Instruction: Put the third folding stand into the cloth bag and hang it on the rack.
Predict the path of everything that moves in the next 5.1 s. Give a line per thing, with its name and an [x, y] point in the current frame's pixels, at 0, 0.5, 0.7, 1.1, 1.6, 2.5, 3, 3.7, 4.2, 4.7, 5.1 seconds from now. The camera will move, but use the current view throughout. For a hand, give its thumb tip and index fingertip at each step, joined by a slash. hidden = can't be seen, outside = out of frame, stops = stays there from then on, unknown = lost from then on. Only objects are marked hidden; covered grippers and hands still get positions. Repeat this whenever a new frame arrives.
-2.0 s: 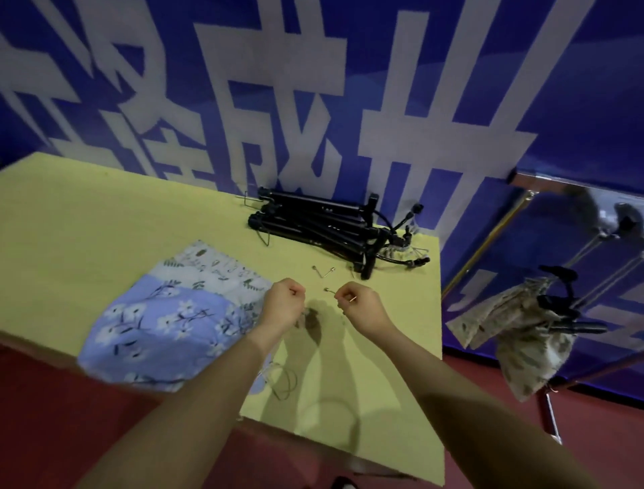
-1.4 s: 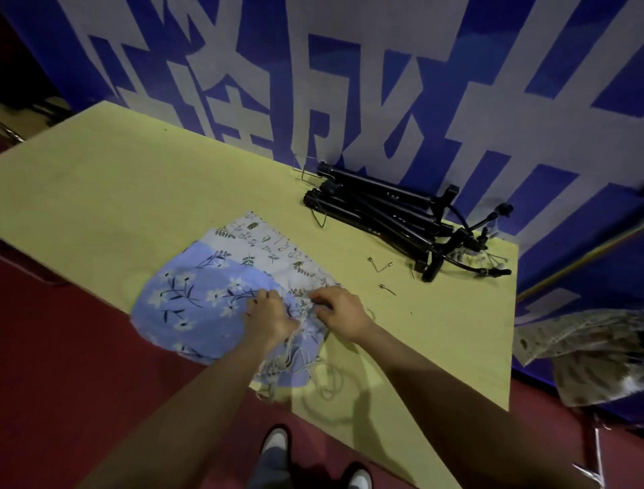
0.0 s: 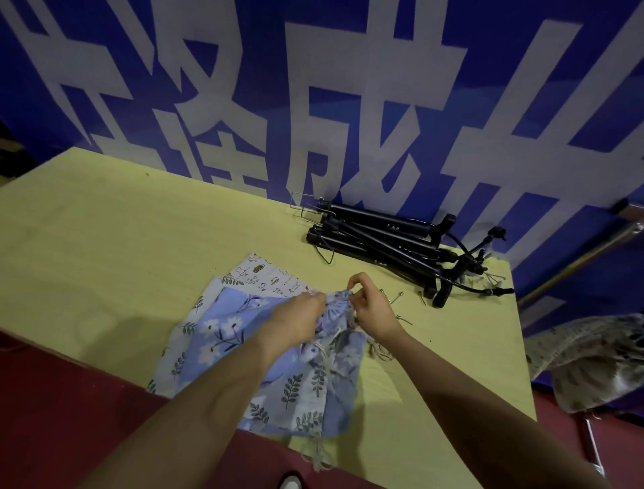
blue floral drawstring bag: [252, 328] [268, 321] [274, 318] [287, 304] [299, 299] [290, 323] [310, 298] [327, 275] [321, 285] [309, 300] [302, 307]
black pump-like folding stand with white logo: [390, 251] [390, 251] [390, 251] [390, 251] [390, 251] [390, 251] [390, 251] [396, 255] [402, 231] [411, 255] [403, 270]
left hand: [304, 318]/[318, 308] [332, 303]/[325, 292] [327, 305]/[349, 291] [337, 280]/[345, 259] [352, 272]/[357, 270] [323, 265]/[331, 246] [337, 247]/[335, 240] [342, 233]/[343, 236] [339, 231]/[343, 226] [331, 233]/[340, 209] [324, 234]/[322, 194]
right hand: [356, 299]/[348, 290] [350, 302]/[352, 291] [357, 294]/[356, 285] [372, 277]/[373, 278] [409, 314]/[406, 312] [340, 290]/[343, 267] [374, 252]/[374, 246] [385, 253]/[385, 237] [392, 237]/[403, 216] [396, 263]/[403, 242] [393, 281]/[400, 260]

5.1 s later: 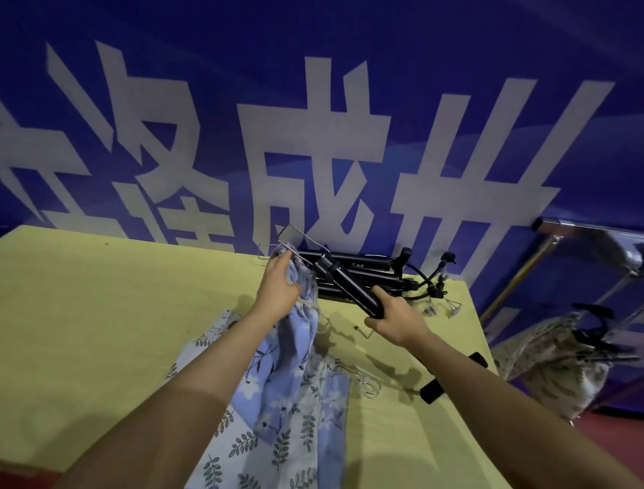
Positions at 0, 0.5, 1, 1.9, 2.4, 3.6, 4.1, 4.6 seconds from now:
black pump-like folding stand with white logo: [372, 305] [370, 302] [368, 306] [381, 247] [340, 231] [324, 234] [296, 247] [304, 253]
left hand: [294, 282]/[288, 246] [309, 289]/[329, 265] [301, 295]/[303, 252] [335, 283]/[318, 267] [315, 276]/[297, 264] [316, 262]/[309, 251] [296, 272]/[284, 262] [318, 258]/[307, 240]
right hand: [364, 317]/[368, 296] [358, 306]/[362, 284] [359, 315]/[356, 294] [351, 277]/[341, 254] [326, 306]/[333, 315] [315, 259]/[314, 248] [350, 193]/[342, 203] [326, 171]/[313, 203]

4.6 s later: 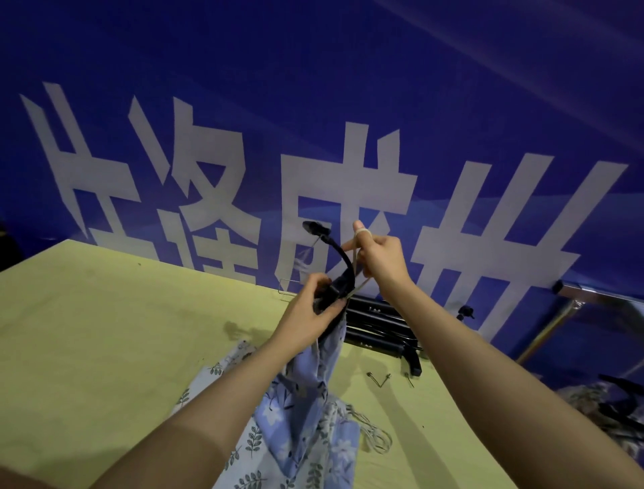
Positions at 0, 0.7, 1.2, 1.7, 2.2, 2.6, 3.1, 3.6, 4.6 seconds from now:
blue floral drawstring bag: [297, 393] [310, 354] [358, 332] [412, 375] [515, 413] outside outside outside [575, 457]
black pump-like folding stand with white logo: [330, 292] [318, 251] [335, 235] [427, 271] [522, 295] [608, 427] outside outside outside
left hand: [342, 299]/[333, 281] [321, 262]/[320, 252] [358, 253]/[356, 235] [442, 268]/[429, 256] [612, 321]/[586, 323] outside outside outside outside
right hand: [358, 220]/[343, 247] [370, 180]/[380, 203] [377, 156]/[391, 186] [472, 158]/[490, 197] outside outside outside outside outside

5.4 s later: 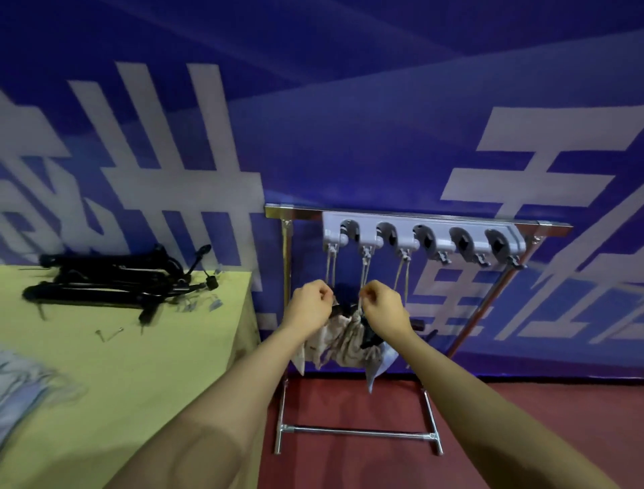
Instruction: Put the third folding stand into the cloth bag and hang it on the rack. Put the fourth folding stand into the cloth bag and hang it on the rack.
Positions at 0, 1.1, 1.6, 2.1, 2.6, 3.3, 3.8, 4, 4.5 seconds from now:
white leaf-print drawstring bag: [15, 383] [15, 383] outside outside outside [8, 403] [5, 406] [9, 398] [42, 390]
small metal needle: [115, 334] [115, 334] [115, 334] [115, 334] [115, 334] [115, 334] [113, 340] [83, 325] hidden
left hand: [326, 293]/[331, 299] [13, 364]/[32, 363] outside outside outside outside/[23, 291] outside/[28, 298] outside/[20, 297] outside
right hand: [364, 295]/[360, 297] [93, 346]/[83, 352] [24, 376]/[17, 373] outside/[1, 367] outside [113, 331]/[110, 323] [123, 332]/[122, 321] [88, 320]/[87, 324] outside

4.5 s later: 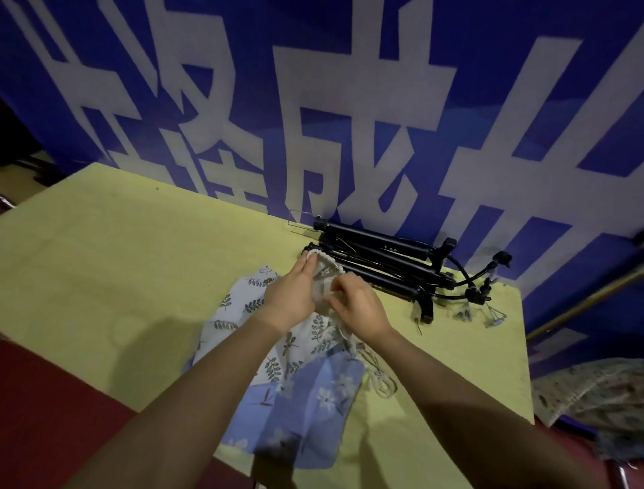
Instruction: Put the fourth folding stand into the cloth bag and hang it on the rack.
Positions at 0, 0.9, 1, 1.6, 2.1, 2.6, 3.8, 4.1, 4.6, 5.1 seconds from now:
white leaf-print drawstring bag: [277, 333] [299, 292] [302, 288] [296, 295] [284, 298] [277, 307] [327, 341] [322, 351] [305, 356] [303, 349]
black pump-like folding stand with hose: [380, 240] [380, 241] [380, 241] [385, 231] [401, 228] [417, 253] [424, 273] [422, 297] [412, 307] [414, 299]
left hand: [304, 293]/[313, 247] [308, 253]/[316, 249] [311, 251]/[319, 247] [316, 255]/[323, 243] [317, 245]/[326, 233] [299, 236]/[302, 193] [330, 271]/[345, 259] [318, 281]/[330, 268] [303, 266]/[315, 258] [315, 287]/[325, 251]
right hand: [327, 295]/[334, 291] [367, 246]/[377, 223] [365, 246]/[375, 223] [377, 231]/[377, 213] [394, 232]/[394, 207] [406, 252]/[407, 223] [411, 283]/[417, 251] [405, 310]/[400, 274] [399, 322]/[383, 282] [396, 304]/[380, 272]

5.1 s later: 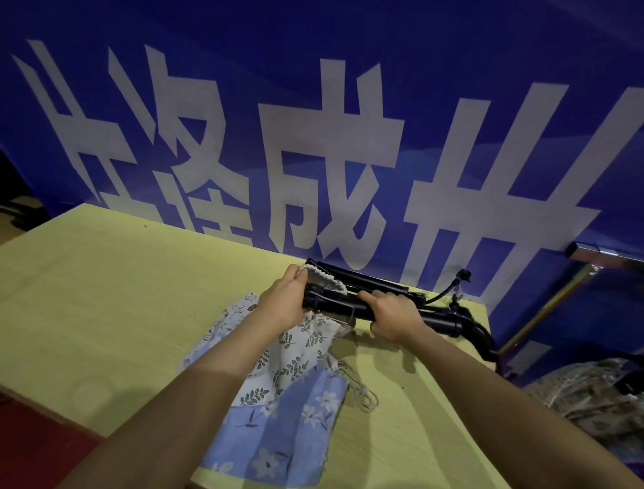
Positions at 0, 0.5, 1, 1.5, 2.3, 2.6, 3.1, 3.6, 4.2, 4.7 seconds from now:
white leaf-print drawstring bag: [287, 353] [304, 337] [295, 349] [295, 343] [313, 335] [315, 333] [300, 341] [311, 339] [316, 324] [307, 331]
black pump-like folding stand with hose: [387, 313] [375, 273] [346, 239] [327, 233] [318, 229] [318, 230] [308, 252] [317, 243] [327, 253] [306, 247]
left hand: [298, 304]/[306, 271] [332, 299]/[317, 276] [321, 287]/[304, 274] [313, 279]/[293, 278] [320, 270]/[305, 257] [323, 270]/[305, 255] [322, 265]/[302, 252] [321, 263]/[316, 216] [324, 274]/[333, 238] [314, 251]/[320, 225]
right hand: [372, 317]/[356, 289] [353, 293]/[341, 269] [324, 299]/[325, 293] [321, 291]/[323, 297] [352, 269]/[337, 269] [341, 268]/[329, 263] [332, 294]/[323, 280] [346, 300]/[360, 301] [343, 220]/[350, 229] [335, 165]/[341, 201]

